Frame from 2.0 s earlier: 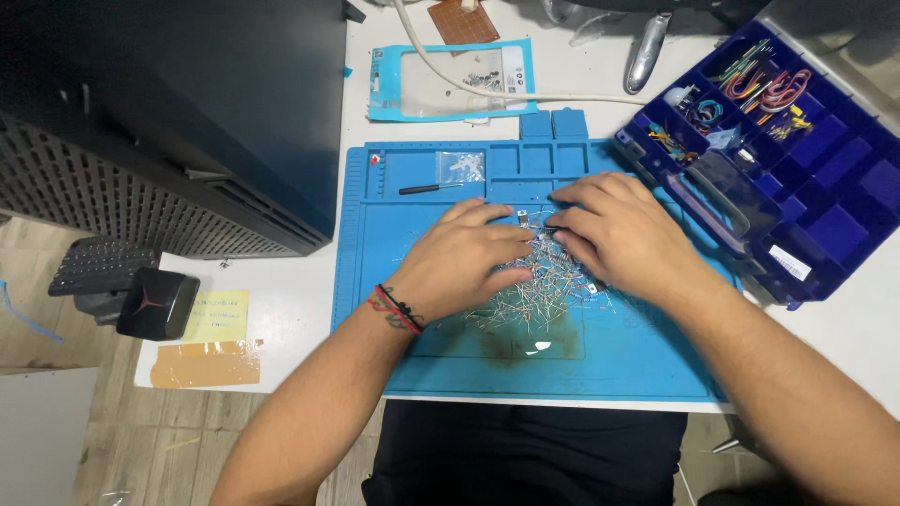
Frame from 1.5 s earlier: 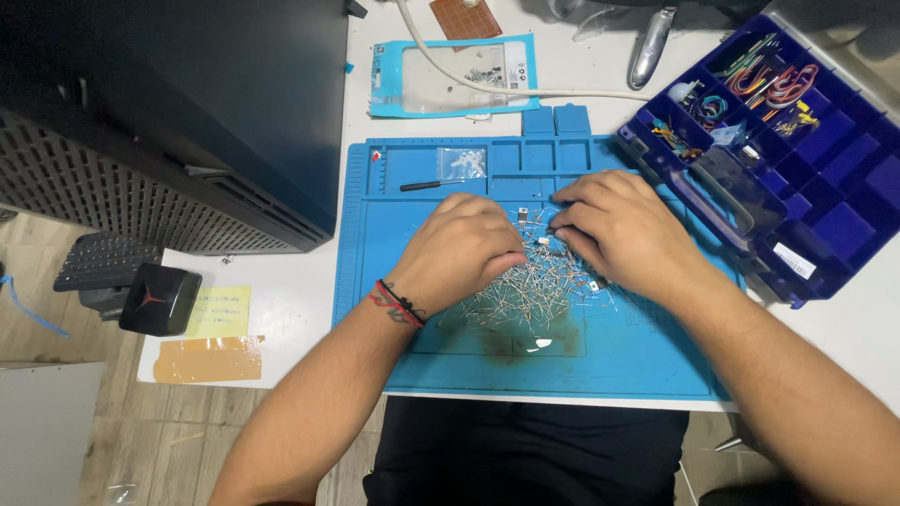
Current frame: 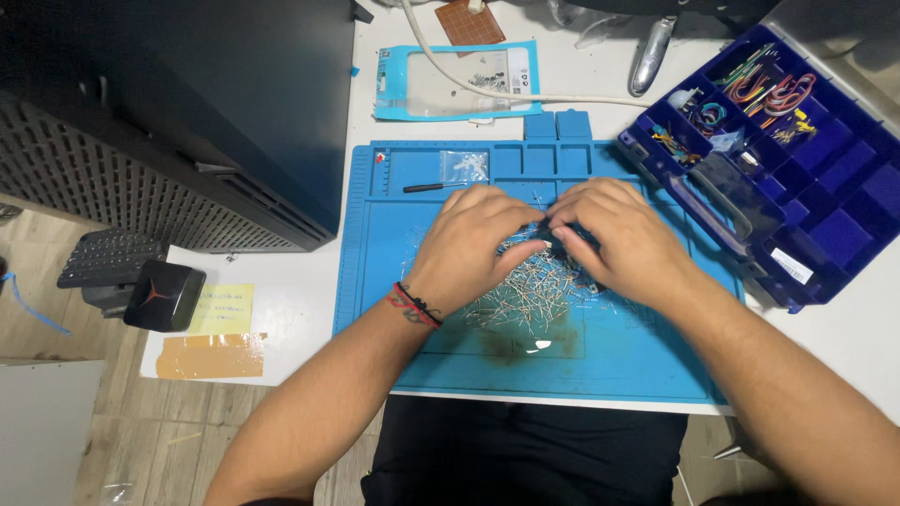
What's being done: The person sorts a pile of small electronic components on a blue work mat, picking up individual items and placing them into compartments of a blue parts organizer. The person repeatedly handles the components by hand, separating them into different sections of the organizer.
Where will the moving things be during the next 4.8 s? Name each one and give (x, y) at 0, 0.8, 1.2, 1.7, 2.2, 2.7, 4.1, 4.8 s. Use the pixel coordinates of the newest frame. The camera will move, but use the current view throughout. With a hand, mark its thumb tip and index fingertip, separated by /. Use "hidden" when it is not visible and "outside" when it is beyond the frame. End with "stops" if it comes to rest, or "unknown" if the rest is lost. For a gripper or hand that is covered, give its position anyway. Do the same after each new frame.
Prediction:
tiny dark component with wire leads: hidden hidden (530, 225) (534, 223) (551, 225) (550, 223) (559, 235) (747, 167)
left hand: (539, 245)/(538, 219) (517, 232)/(514, 229) (520, 230)/(518, 226) (522, 229)/(524, 222) (534, 229)/(543, 210) (539, 234)/(551, 207) (552, 246)/(559, 232) (546, 239)/(550, 232)
right hand: (553, 233)/(558, 227) (559, 261)/(565, 249) (561, 261)/(562, 250) (574, 224)/(566, 199) (561, 229)/(562, 212) (559, 230)/(556, 217) (559, 234)/(560, 229) (750, 182)/(755, 157)

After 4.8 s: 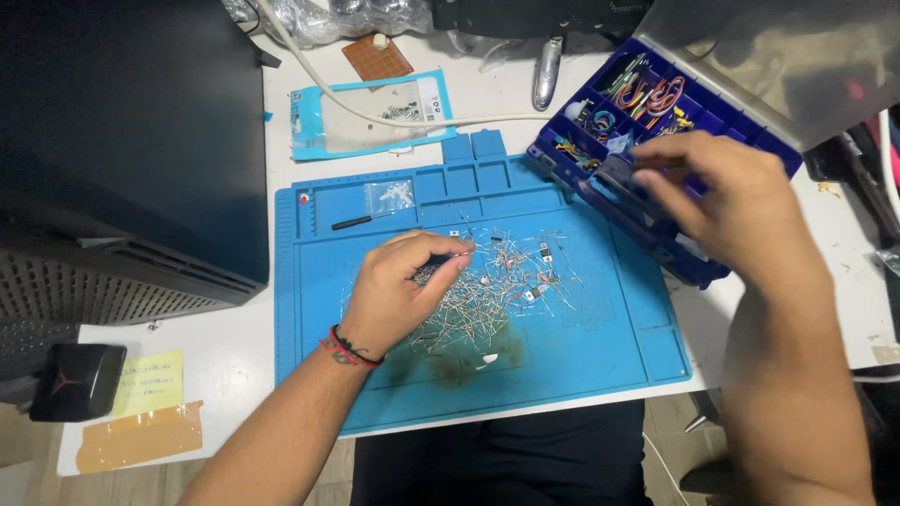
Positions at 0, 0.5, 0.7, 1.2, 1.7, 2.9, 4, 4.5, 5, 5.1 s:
tiny dark component with wire leads: (631, 167) (698, 178) (695, 187) hidden hidden hidden hidden hidden hidden hidden
right hand: (637, 180)/(636, 158) (706, 180)/(707, 175) (712, 186)/(705, 186) (720, 156)/(717, 157) (527, 261)/(527, 240) (485, 266)/(482, 261) stops

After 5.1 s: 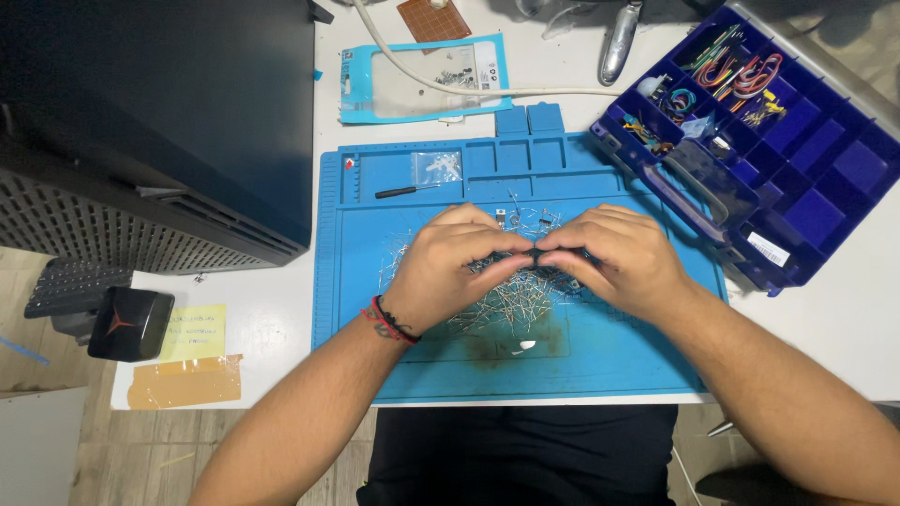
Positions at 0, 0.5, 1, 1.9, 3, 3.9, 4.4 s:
small black transistor: (536, 253) (541, 251) (798, 180) hidden hidden hidden hidden
small black transistor: hidden hidden hidden hidden hidden (494, 236) (625, 126)
left hand: (522, 259)/(529, 248) (525, 259)/(532, 239) (521, 253)/(520, 235) (416, 205)/(413, 205) (445, 238)/(452, 226) (485, 244)/(489, 241) (487, 241)/(480, 237)
right hand: (540, 251)/(538, 246) (550, 245)/(548, 240) (808, 182)/(806, 162) (584, 254)/(582, 223) (488, 282)/(485, 244) (500, 240)/(498, 232) (633, 128)/(634, 126)

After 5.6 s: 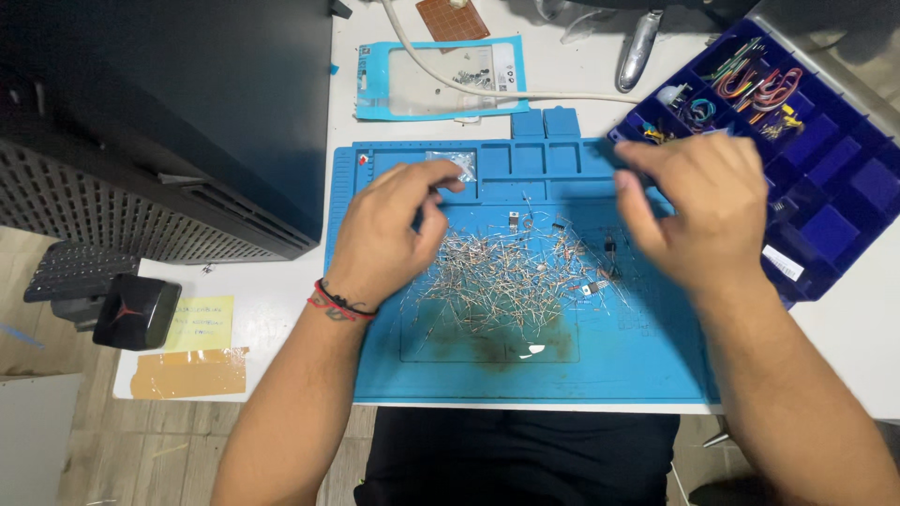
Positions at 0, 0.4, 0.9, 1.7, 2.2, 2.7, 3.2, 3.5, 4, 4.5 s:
pile of wire-legged electronic components: (506, 274) (483, 276) (488, 277) (513, 274) (513, 268) (482, 277) (501, 277) (502, 274) (501, 277) (492, 279)
left hand: (428, 205)/(457, 178) (380, 183)/(403, 150) (358, 158)/(370, 135) (367, 156)/(386, 141) (372, 158)/(392, 144) (383, 176)/(401, 164) (419, 190)/(437, 178) (418, 190)/(436, 180) (441, 206)/(454, 190) (443, 205)/(458, 189)
right hand: (621, 171)/(622, 157) (483, 354)/(454, 286) (410, 387)/(380, 329) (412, 308)/(406, 257) (403, 323)/(395, 291) (494, 298)/(486, 224) (529, 332)/(551, 242) (573, 304)/(600, 220) (531, 348)/(530, 243) (507, 339)/(484, 259)

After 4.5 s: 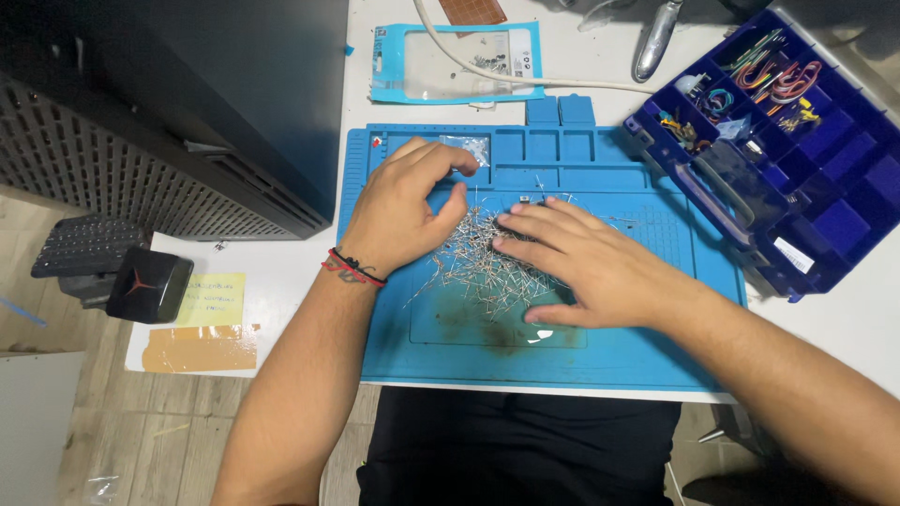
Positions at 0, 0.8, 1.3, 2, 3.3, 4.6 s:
pile of wire-legged electronic components: (506, 261) (493, 254) (490, 254) (489, 257) (526, 270) (526, 270)
left hand: (461, 185)/(476, 169) (457, 185)/(476, 172) (459, 187)/(477, 175) (460, 189)/(478, 177) (532, 232)/(542, 226) (532, 224)/(540, 226)
right hand: (519, 321)/(498, 242) (511, 291)/(504, 267) (500, 292)/(504, 278) (513, 284)/(515, 285) (534, 243)/(545, 227) (552, 225)/(551, 220)

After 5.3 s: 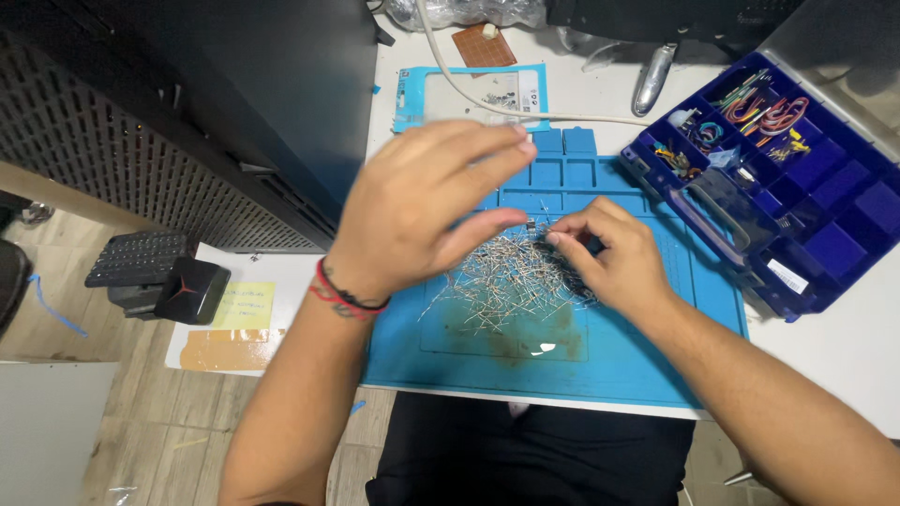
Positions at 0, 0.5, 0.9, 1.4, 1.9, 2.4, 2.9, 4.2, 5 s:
left hand: (519, 222)/(526, 155) (110, 342)/(198, 265) (552, 234)/(552, 225) (542, 237)/(545, 232) stops

